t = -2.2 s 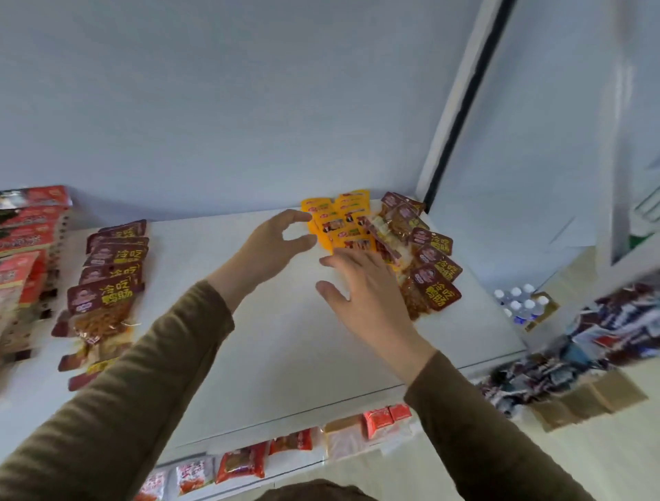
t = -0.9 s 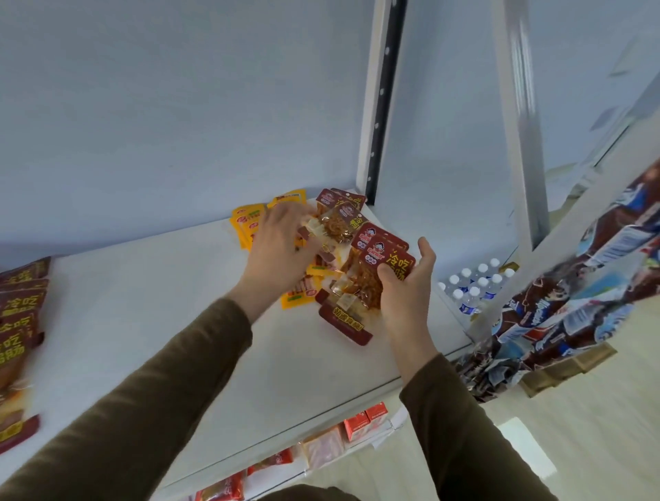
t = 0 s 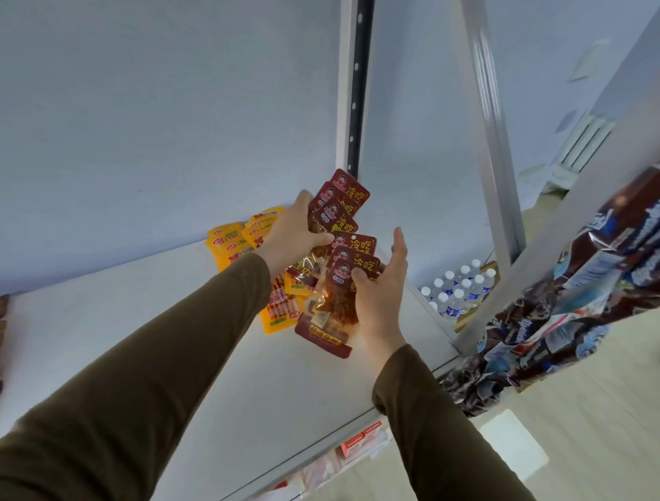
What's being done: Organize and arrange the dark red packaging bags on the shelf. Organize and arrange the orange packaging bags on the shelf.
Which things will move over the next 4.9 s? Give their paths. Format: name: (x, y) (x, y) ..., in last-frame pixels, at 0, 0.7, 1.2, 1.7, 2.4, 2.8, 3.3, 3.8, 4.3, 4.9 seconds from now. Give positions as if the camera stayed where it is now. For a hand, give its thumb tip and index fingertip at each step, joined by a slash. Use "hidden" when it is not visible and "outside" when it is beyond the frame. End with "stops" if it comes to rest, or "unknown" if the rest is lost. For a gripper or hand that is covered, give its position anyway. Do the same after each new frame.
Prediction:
bunch of dark red snack bags: (335, 263) (250, 261) (120, 330) (34, 378) (19, 358) stops
bunch of orange snack bags: (266, 284) (266, 284) (266, 284) (266, 284) (266, 284) (223, 292) (236, 273) (214, 271) (189, 295) (92, 353)
left hand: (335, 234)/(317, 210) (217, 214)/(231, 212) (128, 304)/(100, 276) (54, 341)/(10, 314) (99, 282)/(63, 252) (217, 245)/(180, 252) (228, 236)/(205, 233) (216, 249)/(222, 244) (197, 264)/(190, 260) (128, 297)/(63, 273)
right hand: (359, 263)/(394, 228) (268, 249)/(284, 219) (135, 302)/(148, 263) (59, 353)/(73, 303) (171, 304)/(167, 273) (244, 293)/(241, 269) (258, 286)/(261, 260) (237, 292)/(232, 264) (198, 295)/(229, 253) (121, 347)/(145, 299)

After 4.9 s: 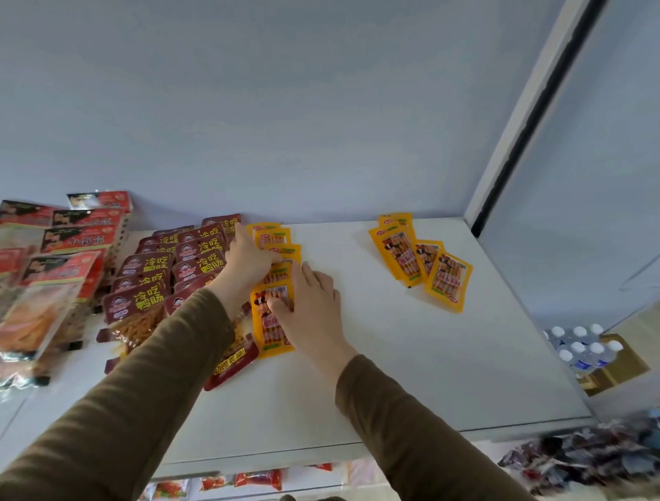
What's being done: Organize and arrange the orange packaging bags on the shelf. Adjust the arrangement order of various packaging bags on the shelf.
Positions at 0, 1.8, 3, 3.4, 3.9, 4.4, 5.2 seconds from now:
bunch of orange snack bags: (273, 289) (298, 277) stops
bunch of orange snack bags: (423, 260) (415, 254) (348, 283) (364, 286) (395, 291) (395, 291) hidden
left hand: (280, 255)/(241, 223) (426, 241)/(400, 218) (349, 251)/(313, 218) (351, 244)/(337, 213) (197, 303)/(190, 263) outside outside
right hand: (274, 293)/(295, 261) (396, 273)/(429, 250) (349, 300)/(355, 260) (370, 274)/(369, 248) (250, 293)/(252, 264) outside outside

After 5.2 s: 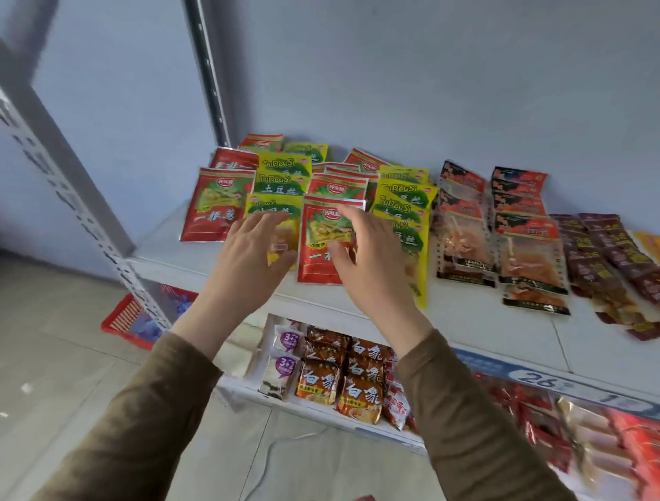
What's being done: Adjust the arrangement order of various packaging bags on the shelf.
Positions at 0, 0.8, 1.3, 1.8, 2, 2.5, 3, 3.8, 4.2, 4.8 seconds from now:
stack of red and green snack bags: (227, 191) (199, 197) (204, 195) (204, 195) (212, 202) (213, 206) (214, 201) (220, 210) stops
left hand: (294, 251)/(284, 214) (185, 187)/(165, 165) (196, 177)/(180, 152) (198, 174)/(185, 153) (203, 178)/(197, 160) (210, 165)/(203, 160) (211, 160)/(193, 147) (210, 165)/(203, 156) (209, 165)/(201, 155) (207, 164)/(198, 151)
right hand: (332, 241)/(340, 210) (198, 184)/(218, 160) (195, 169)/(219, 156) (202, 163)/(221, 155) (215, 167)/(225, 158) (213, 163)/(226, 158) (222, 160)/(230, 154) (239, 136)/(242, 150) (231, 137)/(232, 141) (235, 135)/(234, 140)

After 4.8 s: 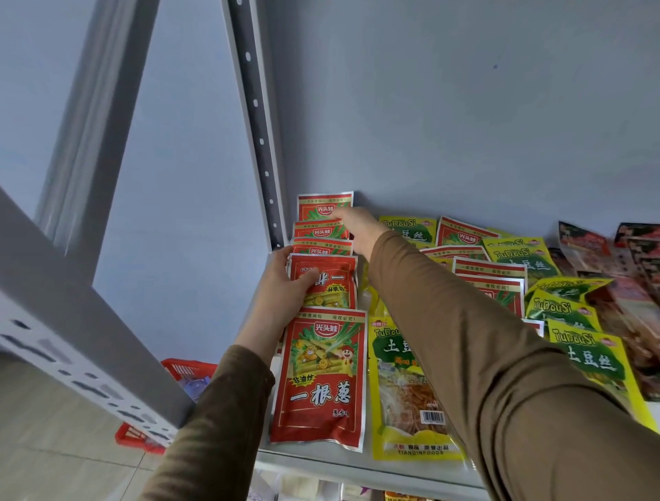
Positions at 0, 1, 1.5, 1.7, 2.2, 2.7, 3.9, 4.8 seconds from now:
stack of red and green snack bags: (323, 315) (323, 312) (322, 309) (322, 310) (317, 317) (317, 321) (311, 332) (310, 327)
left hand: (320, 267)/(298, 248) (322, 325)/(287, 279) (320, 307)/(287, 278) (321, 305)/(289, 280) (311, 320)/(288, 296) (314, 314)/(283, 286) (317, 374)/(271, 313) (269, 337)/(270, 313)
right hand: (327, 215)/(325, 221) (347, 299)/(355, 267) (348, 320)/(354, 286) (348, 325)/(353, 292) (331, 328)/(345, 295) (332, 315)/(342, 289) (338, 316)/(323, 285) (332, 321)/(325, 287)

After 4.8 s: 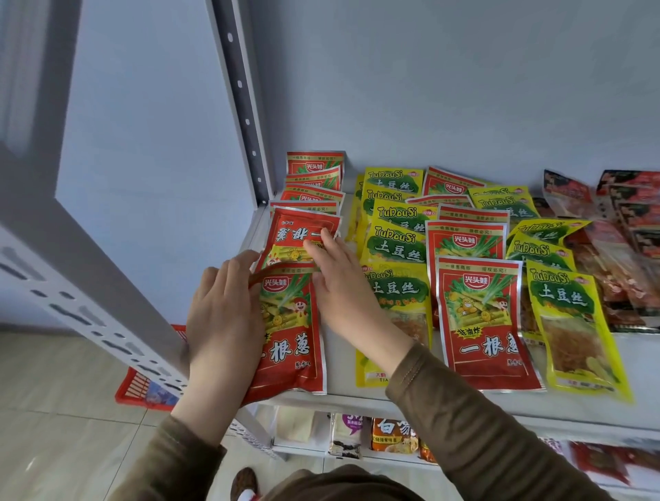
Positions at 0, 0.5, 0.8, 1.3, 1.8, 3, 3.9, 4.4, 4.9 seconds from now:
stack of red and green snack bags: (293, 274) (298, 262) (295, 257) (282, 258) stops
stack of yellow and green snack bags: (394, 269) (394, 269) (394, 269) (394, 269) (394, 265) (374, 266) (379, 259) (383, 261) (385, 264)
left hand: (251, 282)/(251, 257) (283, 251)/(260, 222) (280, 267)/(260, 236) (370, 276)/(363, 233) (402, 284)/(397, 244) (374, 233)/(343, 194) (392, 240)/(380, 190) (398, 291)/(390, 248) (393, 283)/(368, 232)
right hand: (315, 267)/(308, 235) (314, 276)/(330, 234) (302, 298)/(319, 249) (390, 237)/(391, 224) (404, 222)/(414, 212) (399, 203)/(407, 197) (409, 177)/(403, 190) (412, 205)/(408, 208) (426, 192)/(420, 188)

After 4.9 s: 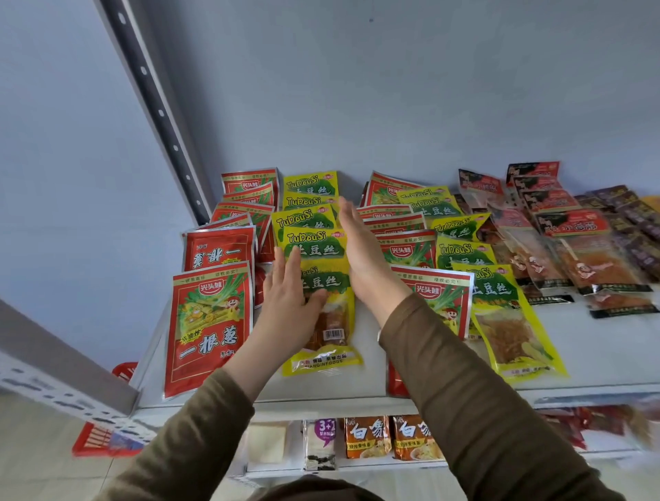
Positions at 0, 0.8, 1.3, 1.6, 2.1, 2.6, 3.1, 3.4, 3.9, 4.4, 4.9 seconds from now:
stack of yellow and green snack bags: (315, 269) (315, 274) (308, 263) (299, 264) stops
stack of red and green snack bags: (415, 269) (415, 269) (415, 269) (415, 269) (394, 275) (385, 271) (387, 271) (382, 276) (387, 271) (382, 275) (386, 272)
left hand: (324, 286)/(297, 241) (308, 245)/(286, 214) (339, 297)/(316, 251) (343, 286)/(326, 242) (447, 345)/(431, 293) (426, 333)/(418, 281) (416, 283)/(385, 239) (412, 285)/(379, 237) (417, 282)/(386, 234) (414, 271)/(373, 225) (431, 288)/(412, 250)
right hand: (342, 198)/(344, 195) (335, 224)/(340, 220) (330, 232)/(335, 226) (347, 245)/(349, 220) (449, 279)/(444, 257) (428, 254)/(429, 233) (422, 229)/(428, 212) (403, 229)/(405, 218) (402, 206)/(407, 203) (398, 178)/(387, 191) (404, 180)/(386, 202)

